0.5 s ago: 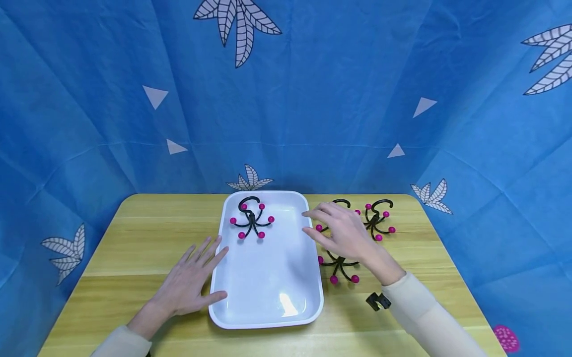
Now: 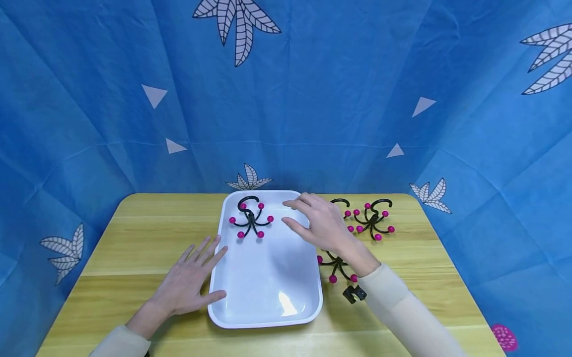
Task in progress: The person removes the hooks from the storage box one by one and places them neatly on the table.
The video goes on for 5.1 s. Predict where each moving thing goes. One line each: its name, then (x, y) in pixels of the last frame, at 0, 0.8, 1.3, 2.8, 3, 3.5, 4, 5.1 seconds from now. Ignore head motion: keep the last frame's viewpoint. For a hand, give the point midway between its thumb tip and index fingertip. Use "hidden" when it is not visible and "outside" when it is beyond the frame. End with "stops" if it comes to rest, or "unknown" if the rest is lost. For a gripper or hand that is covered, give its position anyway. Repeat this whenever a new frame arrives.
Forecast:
black multi-prong hook with pink ball tips: (251, 219) (251, 219) (251, 219) (250, 220) (250, 221) (254, 222) (256, 225) (270, 225)
right hand: (285, 212) (255, 203) (251, 199) (250, 204) (251, 205) (253, 208) (256, 211) (274, 214)

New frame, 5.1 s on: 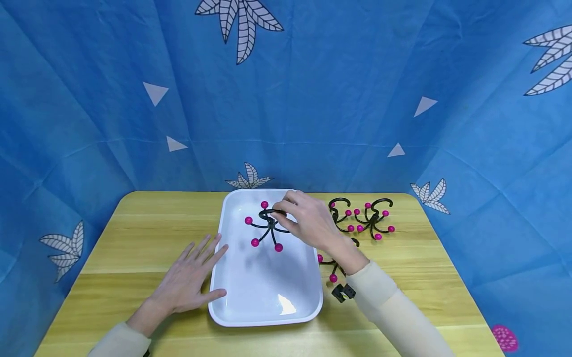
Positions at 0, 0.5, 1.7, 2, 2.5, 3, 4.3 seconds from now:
black multi-prong hook with pink ball tips: (271, 224) (290, 220) (348, 229) (366, 228) (389, 230) (399, 239) (387, 259)
right hand: (276, 214) (299, 209) (364, 214) (383, 215) (406, 217) (413, 226) (401, 247)

